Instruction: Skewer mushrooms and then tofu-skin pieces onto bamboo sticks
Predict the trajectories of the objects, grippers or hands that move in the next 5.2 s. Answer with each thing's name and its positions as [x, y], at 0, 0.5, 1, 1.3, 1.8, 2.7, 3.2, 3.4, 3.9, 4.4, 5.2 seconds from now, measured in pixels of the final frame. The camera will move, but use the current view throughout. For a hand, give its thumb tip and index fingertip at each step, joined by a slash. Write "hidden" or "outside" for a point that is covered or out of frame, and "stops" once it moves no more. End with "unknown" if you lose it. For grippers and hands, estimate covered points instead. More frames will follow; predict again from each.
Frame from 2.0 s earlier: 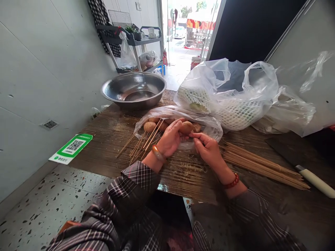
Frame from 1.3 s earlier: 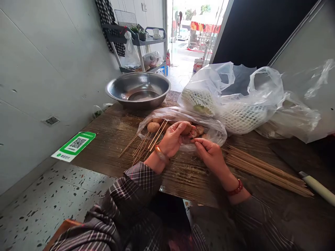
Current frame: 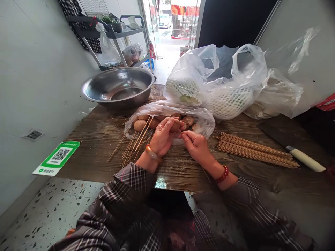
brown mushroom: [175, 125] [182, 124] [198, 113] [195, 115] [194, 116] [191, 118] [189, 121] [188, 124] [187, 127] stops
brown mushroom: hidden hidden [184, 125] [184, 125] [184, 125] [177, 121] [176, 120] [176, 121] [174, 126] [177, 126] hidden
bamboo skewer: [198, 160] [203, 155] [210, 148] [210, 150] [209, 150] [208, 151] [200, 148] [200, 151] [202, 153] stops
left hand: [175, 118]/[178, 120] [168, 113]/[178, 117] [181, 126]/[182, 122] [182, 126]/[183, 123] [180, 127]/[182, 121] [181, 126]/[176, 120] [172, 116]/[177, 115] [176, 120]/[178, 116] [177, 127]/[178, 119] [180, 127]/[182, 123] [186, 134]/[188, 125]
right hand: [182, 135]/[178, 140] [187, 129]/[183, 134] [204, 117]/[198, 125] [201, 119]/[195, 126] [201, 120]/[194, 127] [196, 122]/[192, 129] [190, 128]/[189, 132] [193, 127]/[191, 131] [215, 128]/[212, 127] [216, 131]/[216, 132] [214, 132]/[216, 134]

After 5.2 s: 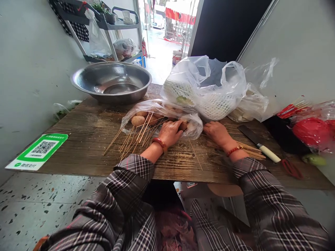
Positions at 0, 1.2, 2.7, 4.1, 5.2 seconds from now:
brown mushroom: [183, 125] [182, 124] [175, 122] [165, 117] [168, 116]
bamboo skewer: [193, 149] hidden [189, 148] [183, 141] [187, 142]
bamboo skewer: hidden [241, 126] [184, 147] [189, 151] [191, 153]
left hand: [181, 132]/[183, 123] [184, 131]/[183, 123] [170, 113]/[179, 115] [161, 113]/[171, 114] [166, 112]/[171, 113]
right hand: [204, 130]/[206, 133] [225, 127]/[221, 126] [176, 129]/[176, 134] [177, 140]/[170, 138] [179, 137]/[172, 137]

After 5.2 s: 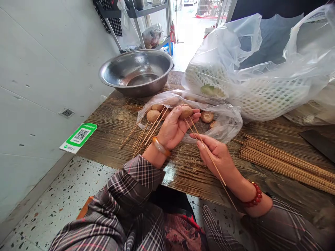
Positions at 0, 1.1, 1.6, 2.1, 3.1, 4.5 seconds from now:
brown mushroom: [185, 112] [192, 114] [194, 117] [200, 120] [187, 113] [188, 115]
bamboo skewer: [207, 149] [213, 157] [213, 161] [220, 166] [210, 152] [204, 163]
bamboo skewer: [211, 166] [206, 164] [205, 167] [207, 160] [201, 156] [200, 154]
left hand: [182, 106]/[189, 108] [193, 108]/[195, 109] [199, 112]/[197, 111] [205, 116]/[204, 116] [183, 108]/[190, 108] [186, 113]/[192, 108]
right hand: [196, 142]/[189, 138] [197, 140]/[188, 138] [196, 139]/[187, 136] [199, 133]/[194, 139] [193, 137]/[189, 140] [193, 144]/[187, 146]

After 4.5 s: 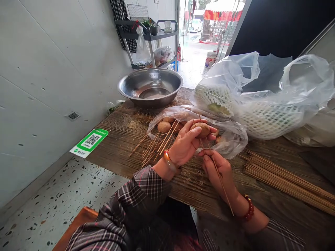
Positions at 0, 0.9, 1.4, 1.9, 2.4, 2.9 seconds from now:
brown mushroom: [202, 130] [195, 127] [199, 133] [201, 139] stops
bamboo skewer: [219, 175] [213, 158] [205, 164] [197, 171] [188, 178] [188, 178]
bamboo skewer: [210, 167] [230, 182] [201, 194] [171, 206] [140, 219] [119, 210]
left hand: [203, 128]/[207, 123] [197, 126]/[192, 123] unknown
right hand: [204, 156]/[197, 158] [228, 193]/[225, 187] unknown

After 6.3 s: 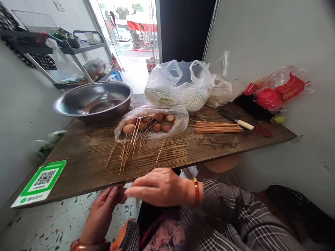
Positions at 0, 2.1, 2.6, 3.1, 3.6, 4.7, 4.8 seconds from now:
brown mushroom: [165, 128] [158, 122] [156, 120] [159, 118] [155, 115] stops
bamboo skewer: [161, 149] [165, 149] [174, 135] [178, 136] [178, 131] stops
bamboo skewer: hidden [177, 110] [178, 125] [174, 131] [171, 132] [168, 128] [167, 127]
left hand: [120, 188]/[123, 188] [160, 117]/[162, 118] [153, 114]/[155, 114] [157, 114]/[158, 111] [154, 112]/[154, 107] [156, 111]/[156, 108] [157, 110]/[157, 108]
right hand: [137, 198]/[124, 195] [176, 107]/[174, 106] [168, 121]/[165, 123] [165, 125]/[161, 128] [164, 127]/[158, 128] [163, 125]/[164, 123] [163, 124]/[163, 122]

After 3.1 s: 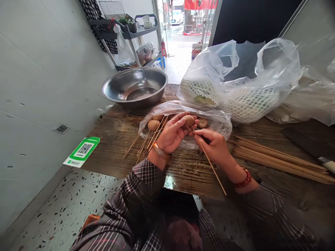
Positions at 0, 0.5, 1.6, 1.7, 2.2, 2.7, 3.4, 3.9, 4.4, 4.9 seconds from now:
brown mushroom: [188, 121] [184, 117] [196, 113] [198, 113] [203, 114] [195, 116] [172, 118] [175, 120] [180, 120] [178, 120]
bamboo skewer: [208, 159] [211, 154] [211, 155] [212, 154] [209, 145] [200, 141] [197, 144] [185, 133] stops
bamboo skewer: [204, 148] [200, 149] [197, 142] [196, 140] [197, 139] [189, 134] [191, 144] [185, 138] [188, 135] [186, 135]
left hand: [188, 119]/[190, 114] [184, 116]/[186, 107] [188, 116]/[189, 110] [188, 115]/[189, 109] [189, 112]/[193, 108] [185, 109]/[190, 110] [176, 114]/[177, 112] [183, 116]/[180, 114] [176, 110]/[184, 113] [173, 109]/[185, 113]
right hand: [194, 136]/[188, 136] [193, 139]/[184, 136] [192, 135]/[193, 133] [192, 135]/[193, 131] [192, 134]/[194, 111] [185, 134]/[188, 113] [203, 132]/[194, 126] [190, 143]/[186, 135] stops

